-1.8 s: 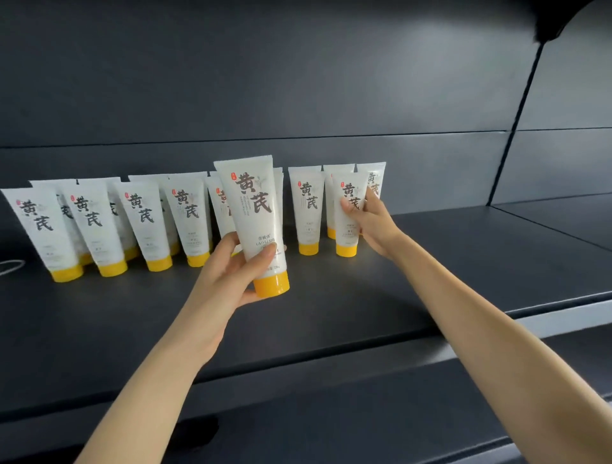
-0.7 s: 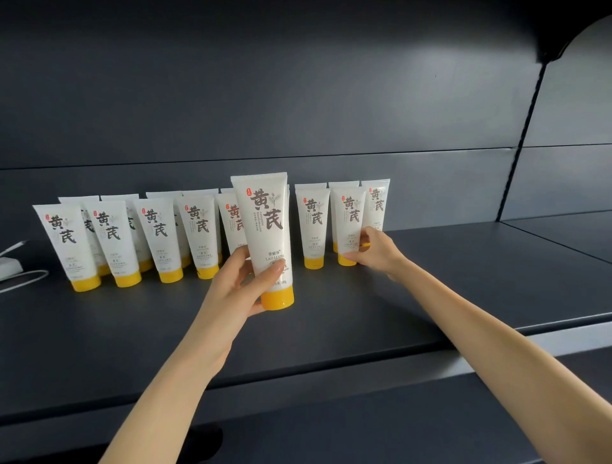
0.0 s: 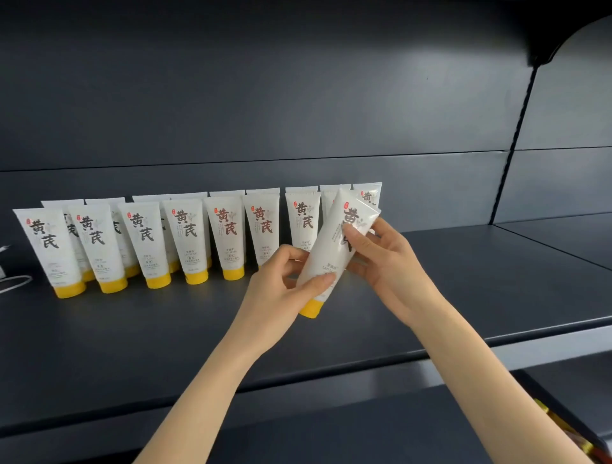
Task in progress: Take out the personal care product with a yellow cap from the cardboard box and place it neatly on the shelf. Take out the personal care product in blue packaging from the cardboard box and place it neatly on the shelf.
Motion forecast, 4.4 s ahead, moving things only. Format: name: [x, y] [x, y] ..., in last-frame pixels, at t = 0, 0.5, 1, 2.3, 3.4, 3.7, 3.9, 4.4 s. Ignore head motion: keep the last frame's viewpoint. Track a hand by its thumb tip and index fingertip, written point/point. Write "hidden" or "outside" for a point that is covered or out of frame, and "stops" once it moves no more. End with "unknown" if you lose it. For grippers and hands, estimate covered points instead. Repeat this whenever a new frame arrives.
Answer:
white tube with yellow cap: [334, 253] [390, 232] [391, 233] [377, 227] hidden hidden hidden hidden
left hand: [333, 275]/[317, 260] [293, 291]/[274, 252] [255, 298]/[237, 259] [230, 319]/[218, 272] outside outside outside outside
right hand: [347, 229]/[337, 216] [396, 212]/[391, 206] [375, 262]/[383, 239] [372, 253]/[391, 239] outside outside outside outside

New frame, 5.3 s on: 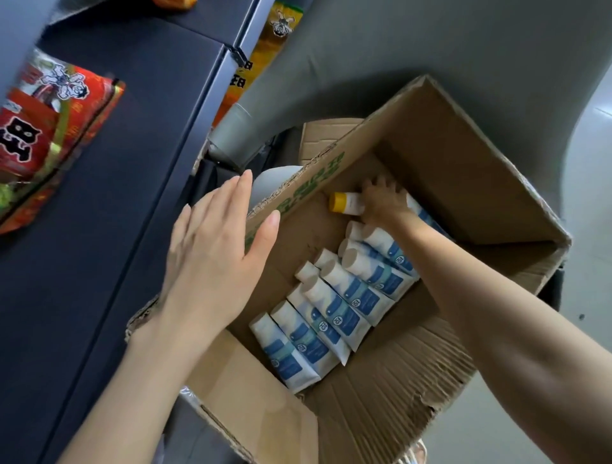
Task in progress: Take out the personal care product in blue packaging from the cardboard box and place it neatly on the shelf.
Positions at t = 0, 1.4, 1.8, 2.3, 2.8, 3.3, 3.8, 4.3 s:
white tube with yellow cap: [358, 204] [228, 392] [191, 418] [92, 416] [49, 416] outside hidden hidden
white tube with blue label: [282, 355] [282, 355] [282, 355] [282, 355] [287, 368] [322, 367] [291, 409] hidden
left hand: [272, 212]/[248, 165] [198, 425]/[196, 386] [190, 426]/[224, 375] [108, 435]/[143, 365] [67, 432]/[110, 362] outside/[64, 450] unknown
right hand: [361, 218]/[366, 186] [284, 363]/[299, 349] [266, 253]/[255, 277] [270, 353]/[258, 323] [281, 340]/[247, 321] [329, 375]/[331, 333] [285, 415]/[274, 397] unknown

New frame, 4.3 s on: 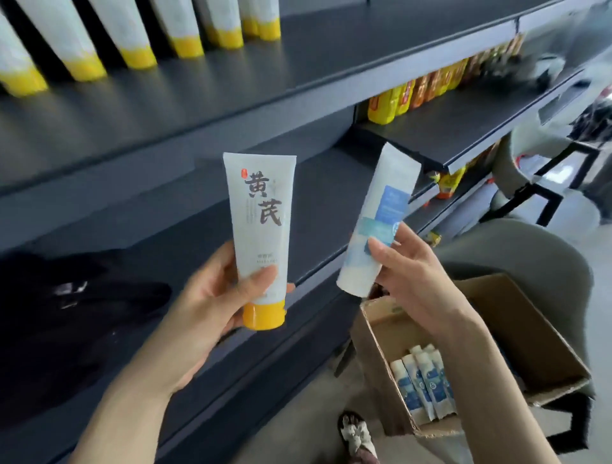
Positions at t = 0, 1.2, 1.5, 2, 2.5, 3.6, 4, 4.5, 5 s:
white tube with yellow cap: [261, 239] hidden hidden hidden hidden hidden outside outside outside
white tube with blue label: [381, 220] outside outside outside outside outside stops
right hand: [369, 240]/[358, 216] outside outside outside outside outside outside outside outside

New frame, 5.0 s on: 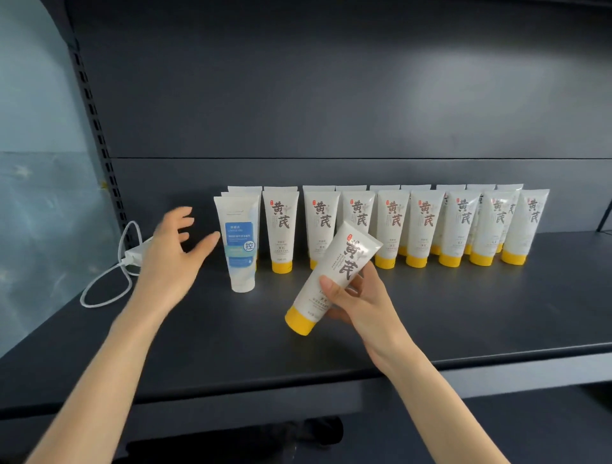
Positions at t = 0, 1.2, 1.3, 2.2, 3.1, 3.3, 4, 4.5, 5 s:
white tube with yellow cap: [332, 276] [254, 239] [240, 241] [236, 243] [236, 243] [236, 243] [236, 243] [236, 243] hidden
white tube with blue label: [239, 242] [171, 237] [163, 244] [285, 258] [281, 244] stops
left hand: [217, 234]/[195, 208] [189, 252]/[187, 230] [183, 259]/[181, 236] [292, 268]/[290, 257] [211, 313]/[197, 271] [208, 312]/[196, 275] [233, 338]/[225, 297] [376, 407]/[333, 326] outside/[503, 429]
right hand: [320, 278]/[332, 254] [236, 263]/[254, 238] [225, 268]/[244, 243] [290, 213]/[290, 220] [269, 282]/[281, 251] [270, 278]/[285, 250] [318, 287]/[331, 269] [565, 412]/[573, 356] outside

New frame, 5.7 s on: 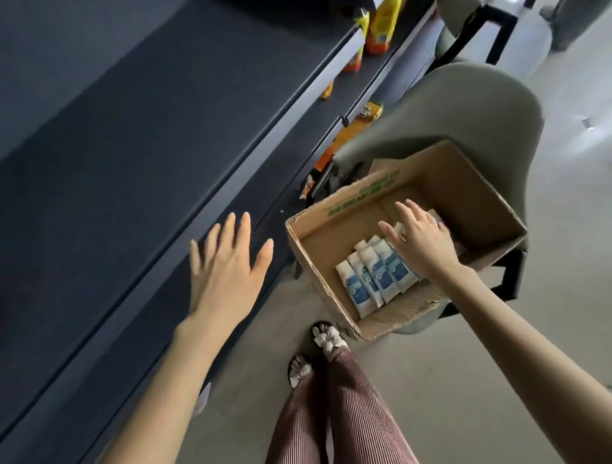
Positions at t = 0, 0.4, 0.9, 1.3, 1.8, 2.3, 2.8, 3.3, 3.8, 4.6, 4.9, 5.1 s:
white tube with blue label: [379, 273] [379, 273] [369, 264] [364, 285] [358, 263] [357, 221] [348, 215] [314, 207] [311, 209] [277, 215] [220, 223] [32, 205]
white tube with blue label: [395, 264] [395, 264] [395, 264] [395, 264] [395, 264] [395, 264] [395, 264] [393, 258] [391, 253] [384, 239] [374, 214] [318, 130]
left hand: [269, 243]/[242, 211] [321, 251]/[298, 227] [326, 245]/[307, 226] [328, 243]/[309, 224] [329, 243]/[311, 224] [345, 239]/[329, 211] [353, 239]/[341, 234] [315, 214]/[317, 218] [312, 217]/[315, 219] [281, 220]/[285, 219] [220, 227]/[241, 235] [36, 225]/[123, 221]
right hand: [382, 223]/[398, 200] [372, 269]/[384, 256] [364, 269]/[376, 249] [375, 289]/[371, 270] [360, 273]/[367, 268] [371, 221]/[367, 220] [356, 195]/[350, 201] [376, 264]/[368, 240] [386, 260]/[378, 249] [397, 235]/[388, 248] [377, 227]/[357, 216] [337, 158]/[310, 135]

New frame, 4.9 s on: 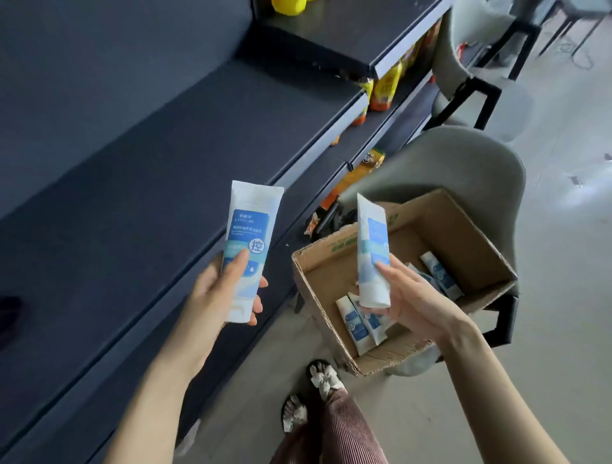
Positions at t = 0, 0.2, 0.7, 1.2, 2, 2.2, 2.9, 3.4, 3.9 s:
white tube with blue label: [248, 249] [128, 229] hidden hidden hidden hidden hidden hidden hidden
white tube with blue label: [373, 250] [334, 187] hidden hidden hidden hidden hidden hidden hidden
left hand: [246, 252]/[260, 261] [135, 240]/[181, 242] unknown
right hand: [376, 261]/[358, 251] [345, 204]/[324, 184] unknown

